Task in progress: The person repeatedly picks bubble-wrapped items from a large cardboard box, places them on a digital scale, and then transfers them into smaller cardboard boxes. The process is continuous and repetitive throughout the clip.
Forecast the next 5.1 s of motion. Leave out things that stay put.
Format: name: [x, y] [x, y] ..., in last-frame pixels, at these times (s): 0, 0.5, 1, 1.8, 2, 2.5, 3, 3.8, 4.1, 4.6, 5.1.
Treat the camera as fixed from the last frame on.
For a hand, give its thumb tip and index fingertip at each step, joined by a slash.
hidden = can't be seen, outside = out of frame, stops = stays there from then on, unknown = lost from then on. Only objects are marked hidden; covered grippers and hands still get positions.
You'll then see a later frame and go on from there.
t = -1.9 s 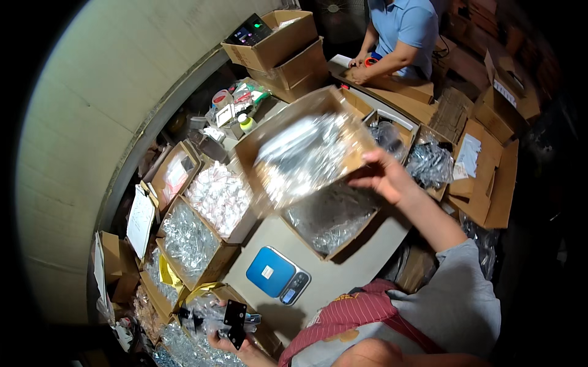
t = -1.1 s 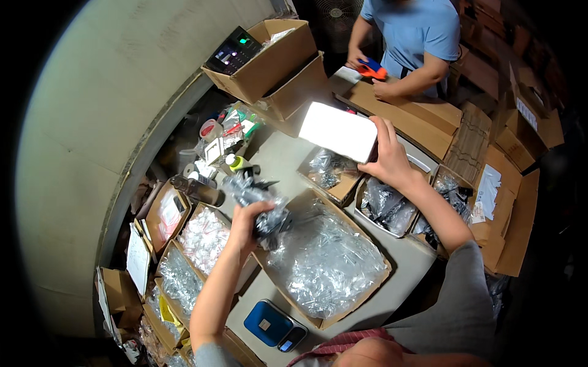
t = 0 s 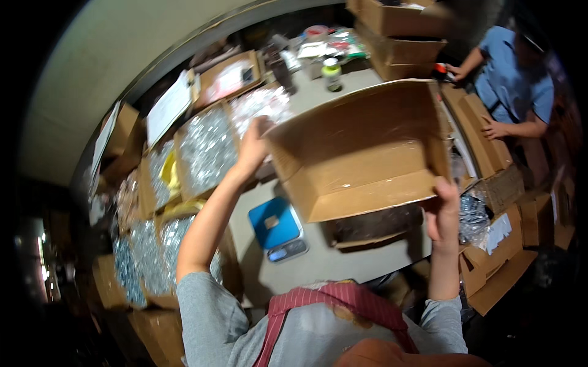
small cardboard tray with white base: [360, 151] [268, 217] stops
small clear bag of screws: hidden hidden hidden hidden hidden hidden [184, 151] [262, 232] [262, 232] [262, 232] hidden
small bag of white parts: hidden hidden hidden hidden hidden hidden hidden [252, 128] [262, 175] hidden hidden
small clear bag of hardware: hidden hidden hidden hidden hidden hidden hidden hidden hidden [374, 130] [272, 224]
left hand: [274, 130]/[266, 119] [153, 219]/[153, 214] [137, 208]/[125, 195] [164, 171]/[164, 170] [145, 168]/[147, 170] [199, 147]/[201, 136] [180, 135]/[184, 139] [254, 117]/[249, 117] [267, 164]/[266, 164] [223, 230]/[224, 220] [198, 257]/[185, 246]
right hand: [439, 181]/[431, 158] [318, 210]/[319, 208] [354, 253]/[355, 248] [350, 272]/[354, 267] [349, 272]/[350, 268] [345, 273]/[345, 269] [339, 273]/[339, 270] [331, 272]/[328, 269] [380, 228]/[378, 226] [382, 123]/[385, 121] [279, 218]/[275, 211]

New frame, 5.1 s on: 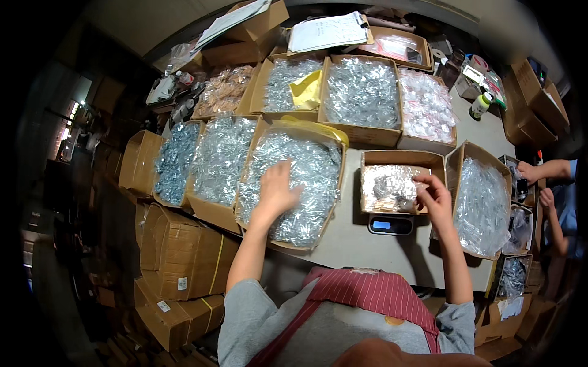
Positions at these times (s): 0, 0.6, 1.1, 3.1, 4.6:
left hand: [296, 182]/[289, 164] [212, 167]/[214, 167] [235, 173]/[227, 173] [207, 126]/[207, 117] [218, 115]/[240, 115]
right hand: [420, 190]/[417, 182] [372, 244]/[374, 235] [374, 241]/[376, 234] [387, 241]/[388, 236] [389, 251]/[392, 247]

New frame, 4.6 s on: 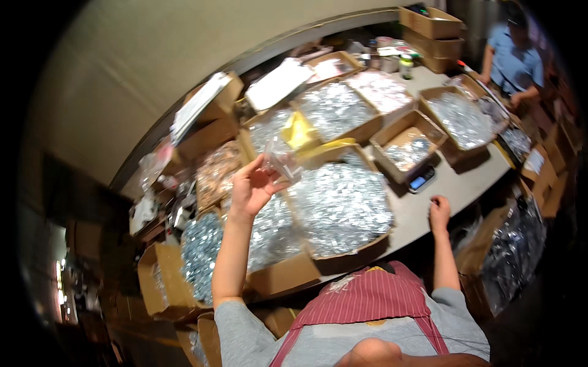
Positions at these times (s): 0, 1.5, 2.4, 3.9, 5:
bagged flat gray metal piece: hidden hidden hidden [176, 329] [396, 160]
left hand: [261, 157]/[280, 150] outside outside [169, 336]/[170, 329] [295, 286]/[292, 272]
right hand: [435, 205]/[434, 200] [389, 253]/[387, 250] [288, 283]/[272, 282] [268, 299]/[258, 293] [406, 156]/[400, 163]

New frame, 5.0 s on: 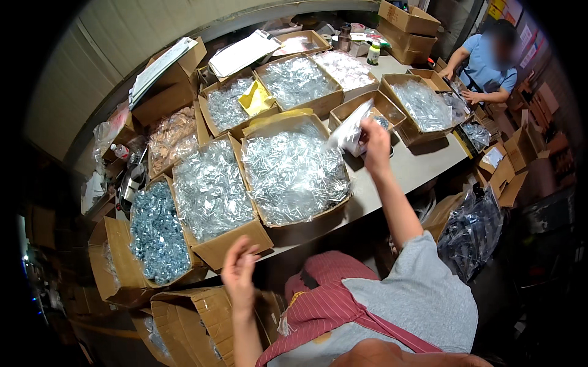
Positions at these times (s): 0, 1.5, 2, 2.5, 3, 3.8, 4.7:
bunch of bagged black brackets: hidden hidden [228, 311] [199, 331] [195, 357] outside outside
bagged narrow dark metal piece: hidden hidden hidden hidden hidden [223, 312] [230, 331]
left hand: [247, 256]/[242, 241] [248, 301]/[243, 297] [230, 319]/[229, 313] [201, 329]/[196, 321] [199, 358]/[188, 347] outside outside
right hand: [361, 126]/[355, 132] [284, 204]/[279, 189] [286, 206]/[279, 192] [228, 257]/[213, 251] [185, 345]/[175, 335] [220, 324]/[223, 314] [227, 335]/[224, 336]

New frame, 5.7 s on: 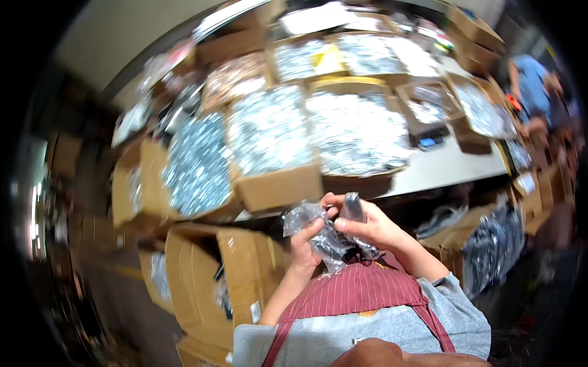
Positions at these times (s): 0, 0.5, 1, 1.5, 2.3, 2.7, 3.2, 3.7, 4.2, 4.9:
small cardboard tray with white base: [428, 104] [428, 104] [428, 104] [430, 99] [504, 78] [503, 79] [523, 94] [502, 83] [420, 104] [425, 106]
bunch of bagged black brackets: [317, 234] [399, 187] [379, 117] [383, 121] [440, 72] [475, 62] [484, 88] stops
bagged narrow dark metal piece: [355, 216] [431, 91] [431, 91] [431, 91] hidden hidden hidden hidden hidden hidden
left hand: [320, 223]/[329, 202] [402, 182]/[410, 182] [354, 109]/[359, 104] [354, 108]/[354, 105] [416, 55]/[419, 60] [466, 56]/[462, 61] [482, 91]/[476, 85] [437, 66]/[430, 62] [316, 84]/[301, 87] [206, 95]/[202, 101]
right hand: [340, 225]/[330, 206] [405, 177]/[416, 151] [459, 125]/[451, 135] [456, 116]/[449, 115] [501, 96]/[514, 92] [502, 99]/[514, 89] [526, 115]/[535, 119] [522, 114]/[517, 110] [450, 111]/[442, 112] [460, 171]/[456, 171]

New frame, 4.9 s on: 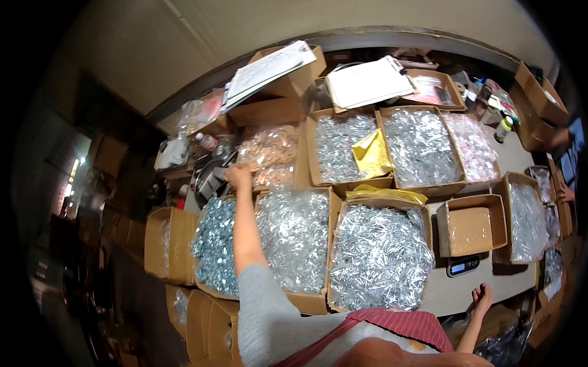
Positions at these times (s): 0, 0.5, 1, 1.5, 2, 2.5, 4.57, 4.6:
small clear bag of screws: hidden hidden hidden hidden [415, 139] [462, 190] [470, 232] [470, 232]
left hand: [240, 164]/[236, 168] [334, 138]/[327, 133] [358, 113]/[356, 115] [365, 108]/[360, 113] [418, 129]/[416, 130] [465, 179]/[462, 182] [449, 213]/[445, 207] [434, 212]/[429, 206]
right hand: [488, 285]/[484, 283] [485, 286]/[481, 287] [483, 288]/[479, 290] [481, 289]/[477, 290] [480, 289]/[477, 291] [480, 283]/[477, 285] [507, 272]/[506, 271] [508, 271]/[507, 270]

